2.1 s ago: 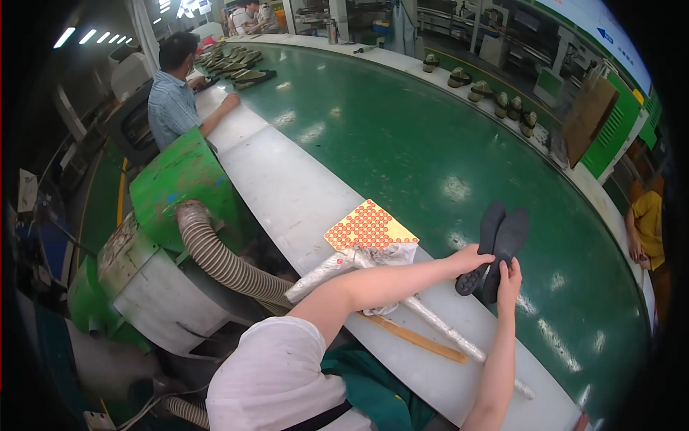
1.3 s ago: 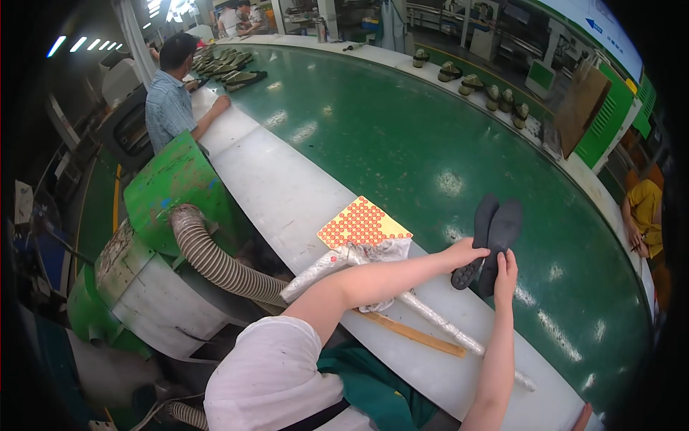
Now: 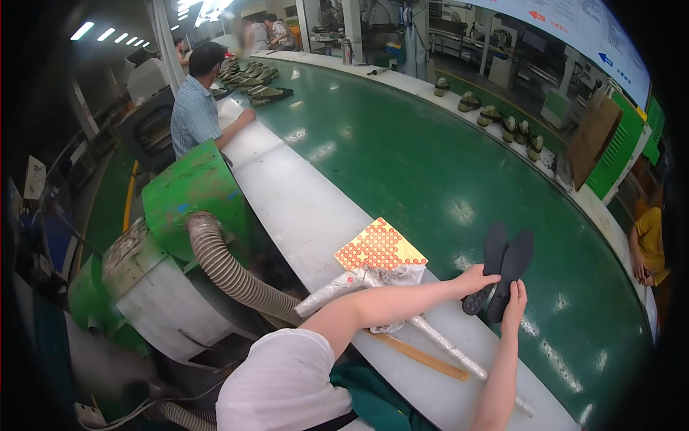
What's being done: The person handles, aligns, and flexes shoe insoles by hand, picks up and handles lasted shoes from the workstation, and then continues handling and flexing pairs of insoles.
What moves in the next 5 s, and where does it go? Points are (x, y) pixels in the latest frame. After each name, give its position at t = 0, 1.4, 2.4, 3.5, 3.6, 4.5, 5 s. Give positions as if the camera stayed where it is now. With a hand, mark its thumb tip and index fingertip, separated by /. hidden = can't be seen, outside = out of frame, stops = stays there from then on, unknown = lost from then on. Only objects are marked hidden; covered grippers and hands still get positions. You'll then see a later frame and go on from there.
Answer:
left hand: (498, 277)/(499, 276) (496, 278)/(483, 283) (497, 279)/(497, 274) (499, 263)/(500, 272) (498, 263)/(499, 271) (501, 259)/(502, 269) (506, 277)/(509, 270)
right hand: (516, 282)/(512, 277) (516, 285)/(507, 288) (515, 286)/(510, 280) (520, 283)/(517, 275) (519, 283)/(515, 274) (498, 285)/(502, 276) (507, 285)/(508, 276)

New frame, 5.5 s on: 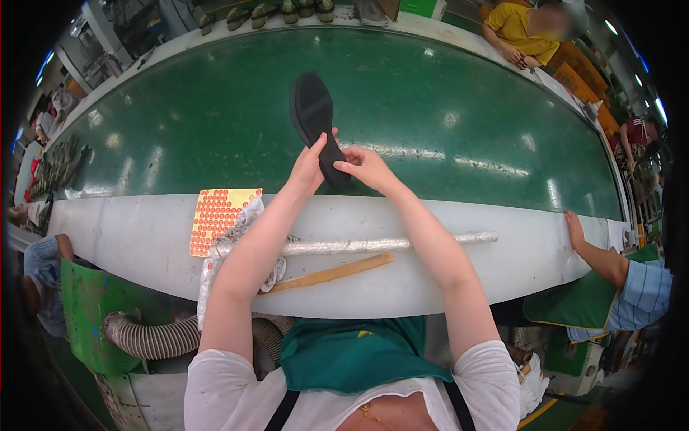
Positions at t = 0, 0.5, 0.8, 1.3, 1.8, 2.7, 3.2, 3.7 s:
dark grey shoe insole: (317, 134) (350, 118) (346, 116) (340, 115) (335, 115) (348, 102) (315, 126) (324, 126)
dark grey shoe insole: (321, 129) (353, 113) (349, 111) (386, 91) (359, 96) (362, 105) (342, 124) (359, 129)
left hand: (322, 133)/(331, 128) (341, 145)/(342, 132) (337, 141)/(338, 129) unknown
right hand: (337, 163)/(339, 158) (356, 140)/(358, 139) (357, 138)/(356, 137) (395, 121)/(390, 116) (376, 126)/(372, 121) (354, 143)/(358, 134) (350, 144)/(352, 134) (363, 135)/(360, 127)

